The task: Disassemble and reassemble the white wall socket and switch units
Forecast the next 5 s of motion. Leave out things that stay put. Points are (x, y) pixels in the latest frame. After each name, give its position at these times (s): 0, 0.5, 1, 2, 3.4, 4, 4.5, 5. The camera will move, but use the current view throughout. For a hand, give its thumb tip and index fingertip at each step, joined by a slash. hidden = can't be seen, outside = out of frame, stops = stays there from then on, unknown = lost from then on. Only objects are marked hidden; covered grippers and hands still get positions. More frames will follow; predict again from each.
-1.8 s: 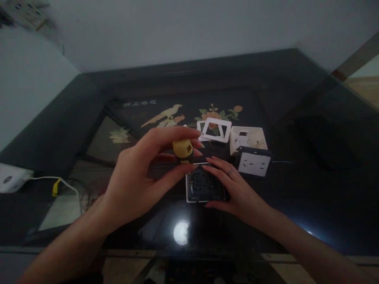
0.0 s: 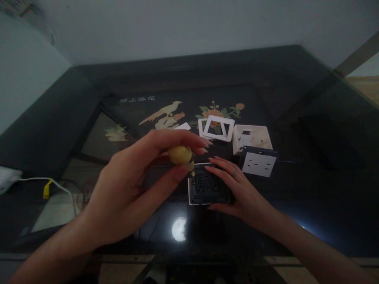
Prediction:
yellow and black screwdriver: (184, 158) (185, 163) (178, 158) (176, 156) (178, 162) (181, 153) (183, 156) (186, 159)
left hand: (192, 166)/(204, 142) (198, 174)/(210, 151) (196, 167)/(204, 145) (187, 163)/(192, 149) (189, 166)/(204, 153) (185, 159)/(203, 138) unknown

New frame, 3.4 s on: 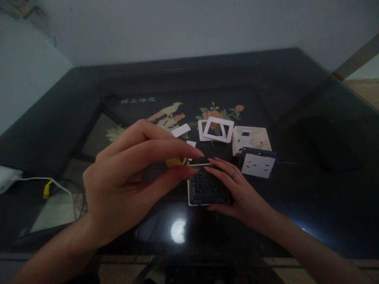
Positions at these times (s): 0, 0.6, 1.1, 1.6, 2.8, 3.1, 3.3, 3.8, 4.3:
yellow and black screwdriver: (178, 163) (181, 154) (183, 157) (185, 160) (180, 158) (174, 164) (180, 156) (182, 155) (185, 160)
left hand: (188, 167)/(203, 154) (185, 160)/(203, 140) unknown

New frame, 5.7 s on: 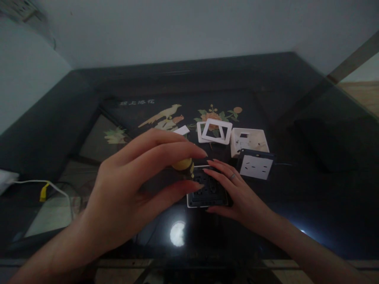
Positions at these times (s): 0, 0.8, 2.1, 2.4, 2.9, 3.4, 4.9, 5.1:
yellow and black screwdriver: (185, 166) (179, 171) (178, 170) (178, 164) (159, 148) (175, 144) (165, 153) (165, 153)
left hand: (191, 173)/(203, 158) (193, 176)/(200, 163) (187, 175)/(197, 159) (185, 170)/(199, 151) (167, 155)/(170, 106) (180, 145)/(183, 135) (197, 210)/(199, 165) (197, 207)/(200, 164)
right hand: (209, 204)/(204, 171) (208, 205)/(204, 171) (209, 205)/(202, 170) (208, 205)/(203, 171) (213, 211)/(207, 167) (217, 203)/(210, 164) (219, 203)/(212, 165) (220, 204)/(212, 167)

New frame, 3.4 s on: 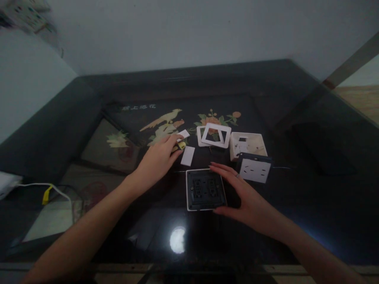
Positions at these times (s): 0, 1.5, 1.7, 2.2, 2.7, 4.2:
yellow and black screwdriver: (175, 148) (166, 157) stops
left hand: (180, 149)/(184, 139) (197, 214)/(199, 169) (197, 210)/(200, 168) (197, 209)/(200, 169) (198, 217)/(197, 166) (198, 216)/(198, 171)
right hand: (216, 206)/(209, 168) (219, 206)/(211, 169) (219, 208)/(212, 171) (218, 209)/(209, 171) (220, 212)/(211, 165) (219, 189)/(210, 163)

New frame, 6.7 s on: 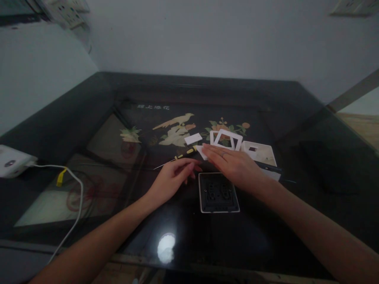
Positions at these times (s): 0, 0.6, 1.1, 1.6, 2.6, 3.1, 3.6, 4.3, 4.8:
white switch rocker: (202, 151) (204, 175) (234, 184) (227, 189) stops
left hand: (194, 165)/(201, 166) (204, 177)/(203, 183) (203, 185)/(214, 180) (210, 203)/(219, 184) (211, 203)/(223, 187) (210, 202)/(222, 187) (211, 202)/(223, 188) stops
right hand: (213, 161)/(201, 152) (206, 187)/(200, 157) (234, 195)/(230, 165) (228, 201)/(222, 174) (226, 202)/(222, 176) stops

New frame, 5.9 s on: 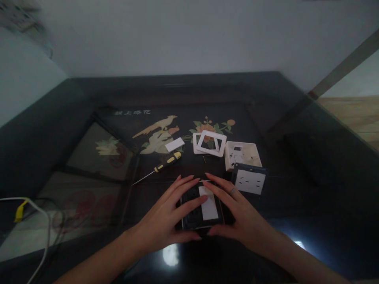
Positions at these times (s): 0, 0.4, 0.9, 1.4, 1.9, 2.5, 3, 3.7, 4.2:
white switch rocker: (175, 144) (175, 144) (175, 142) (172, 137) (171, 138) (194, 198) (197, 202) stops
left hand: (199, 234)/(206, 199) (168, 168)/(177, 163) (178, 146)/(175, 140) (175, 141)/(171, 129) (176, 145)/(173, 126) (193, 211)/(200, 184) (194, 215)/(203, 193) (198, 219)/(202, 196) (197, 212)/(201, 194)
right hand: (207, 227)/(202, 184) (209, 223)/(202, 183) (213, 219)/(205, 182) (213, 218)/(205, 182) (211, 218)/(204, 181) (211, 220)/(205, 181) (210, 223)/(206, 181) stops

